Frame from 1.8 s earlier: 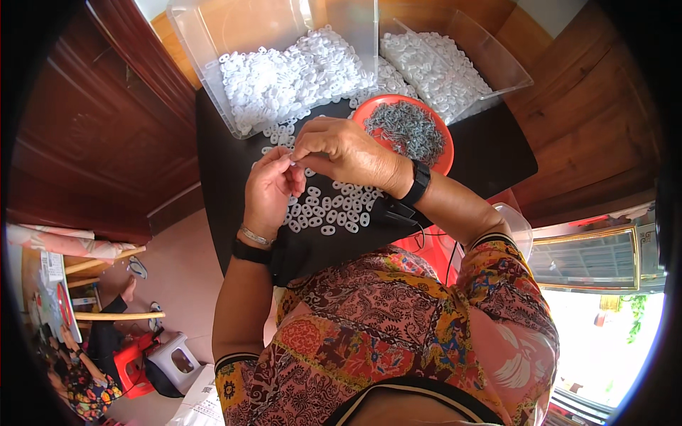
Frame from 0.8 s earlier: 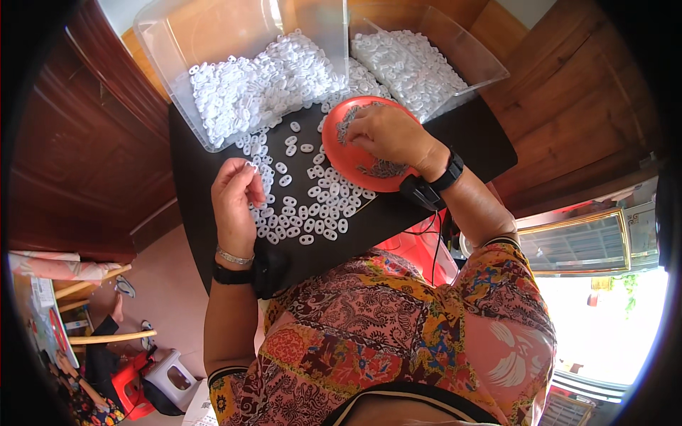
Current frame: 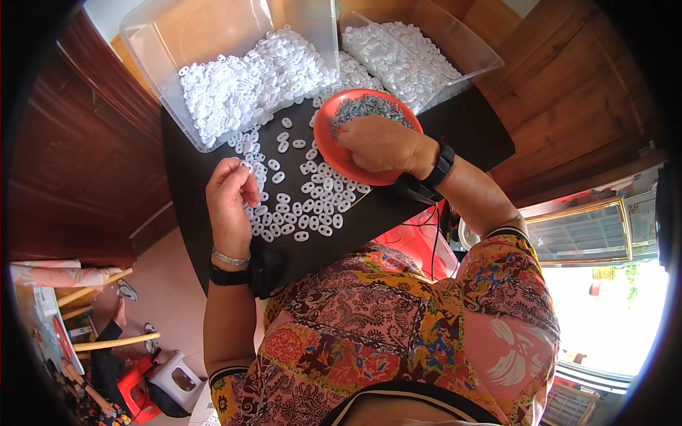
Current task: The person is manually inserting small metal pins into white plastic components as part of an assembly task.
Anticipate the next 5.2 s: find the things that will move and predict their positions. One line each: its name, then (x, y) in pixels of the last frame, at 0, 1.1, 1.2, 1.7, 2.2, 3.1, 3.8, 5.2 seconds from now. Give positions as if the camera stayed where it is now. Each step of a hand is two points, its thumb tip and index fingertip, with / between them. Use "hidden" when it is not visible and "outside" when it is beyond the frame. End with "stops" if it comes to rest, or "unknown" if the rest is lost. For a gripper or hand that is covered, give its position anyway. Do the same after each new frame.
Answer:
white oval plastic base piece: (246, 165) (254, 169) (254, 169) (260, 171) (257, 169) (272, 176) stops
left hand: (242, 165)/(249, 171) (246, 170)/(251, 175) (246, 167)/(252, 176) (254, 171)/(260, 177) (255, 172)/(259, 180) (267, 176)/(275, 187) (272, 175)/(276, 190) (274, 176)/(279, 191)
right hand: (359, 151)/(356, 148) (345, 144)/(347, 143) (343, 143)/(346, 142) (293, 151)/(283, 147) (274, 182)/(271, 179) (282, 173)/(280, 168) (277, 167)/(277, 170) (278, 172)/(284, 172)

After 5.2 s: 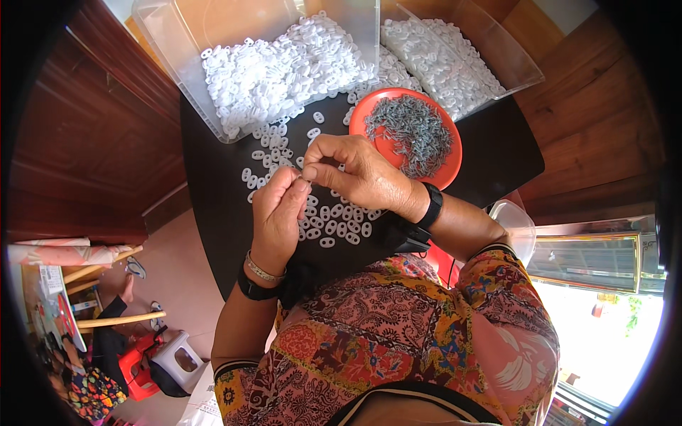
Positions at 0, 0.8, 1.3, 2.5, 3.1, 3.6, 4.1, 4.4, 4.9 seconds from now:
white oval plastic base piece: (304, 180) (305, 180) (299, 177) hidden (263, 167) (269, 168) (287, 179) (288, 179) (294, 178)
white oval two-hole plastic cover: (307, 177) (307, 177) (307, 177) hidden (304, 176) (303, 172) (303, 167) stops
left hand: (302, 178)/(306, 193) (302, 180)/(304, 196) (294, 176)/(301, 191) (305, 182)/(307, 198) (254, 166)/(269, 178) (260, 167)/(273, 180) (280, 178)/(289, 192) (281, 177)/(290, 192) (289, 178)/(296, 190)
right hand: (307, 174)/(313, 173) (308, 174)/(315, 172) (311, 161)/(315, 161) (313, 184)/(319, 179) (318, 205)/(319, 197) (319, 189)/(311, 181) (313, 169)/(300, 163) (313, 167)/(300, 161) (310, 165)/(300, 156)

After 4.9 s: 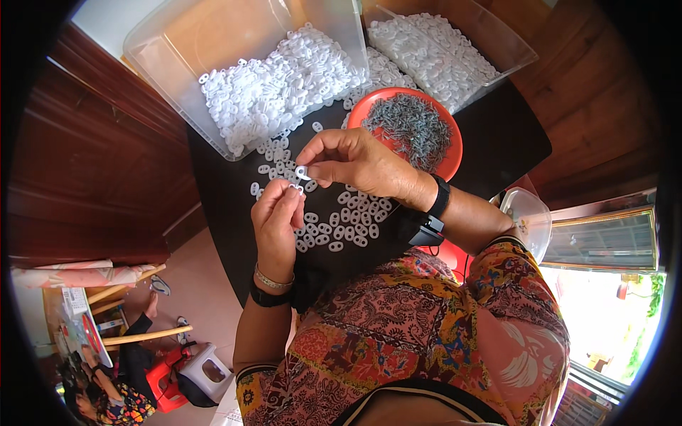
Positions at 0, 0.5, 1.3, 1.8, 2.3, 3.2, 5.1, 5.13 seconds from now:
white oval two-hole plastic cover: (303, 173) (303, 174) (298, 181) (296, 179) (296, 181) (301, 189) stops
right hand: (310, 174)/(300, 167) (310, 175)/(300, 168) (307, 184)/(299, 178) (305, 185)/(297, 177) (305, 185)/(294, 177) (310, 207)/(294, 185) (307, 206)/(300, 185) (307, 205)/(301, 185)

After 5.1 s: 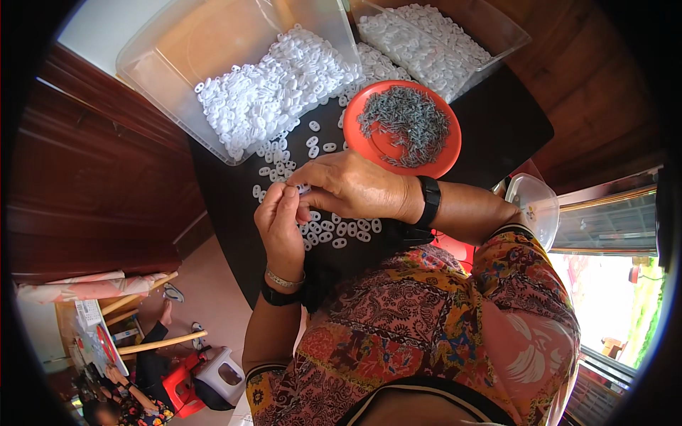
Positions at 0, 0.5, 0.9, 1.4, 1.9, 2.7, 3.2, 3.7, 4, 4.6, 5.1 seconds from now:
white oval plastic base piece: (303, 191) (304, 194) (304, 196) (295, 191) (300, 192) (306, 238) (314, 229) (315, 237) (312, 236) (323, 256) (324, 265)
white oval two-hole plastic cover: (303, 187) (304, 192) (304, 194) (295, 187) (297, 187) (303, 234) (315, 223) (316, 234) (312, 232) (322, 251) (323, 260)
left hand: (288, 185)/(301, 198) (288, 190)/(306, 200) (291, 191)/(308, 199) (280, 185)/(296, 195) (301, 202)/(293, 187) (313, 242)/(293, 225) (315, 240)/(306, 232) (306, 233)/(311, 249) (299, 232)/(308, 247) (321, 260)/(312, 244) (329, 270)/(319, 255)
right hand: (306, 204)/(299, 184) (306, 207)/(299, 190) (308, 208)/(299, 192) (304, 205)/(284, 182) (308, 201)/(282, 183) (320, 244)/(296, 231) (317, 231)/(304, 223) (316, 250)/(310, 236) (317, 251)/(308, 232) (333, 268)/(315, 249) (338, 273)/(317, 258)

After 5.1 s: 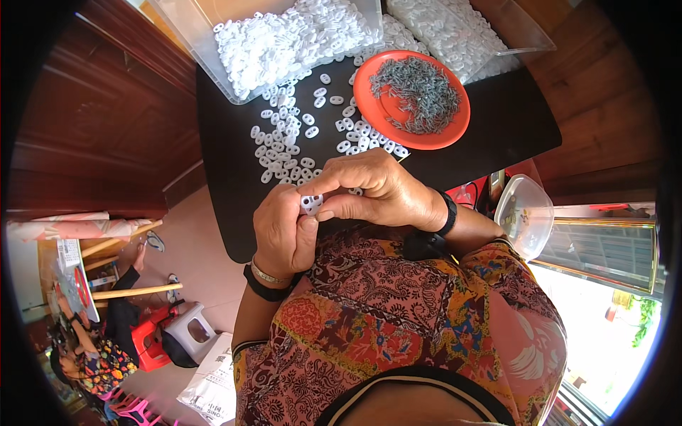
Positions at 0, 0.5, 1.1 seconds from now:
white oval plastic base piece: (311, 207) (313, 216) (309, 222)
white oval two-hole plastic cover: (311, 201) (313, 212) (309, 218)
left hand: (315, 213)/(308, 198) (316, 221)/(312, 202) (308, 224)/(311, 212)
right hand: (324, 217)/(305, 196) (327, 232)/(305, 209) (317, 236)/(300, 216)

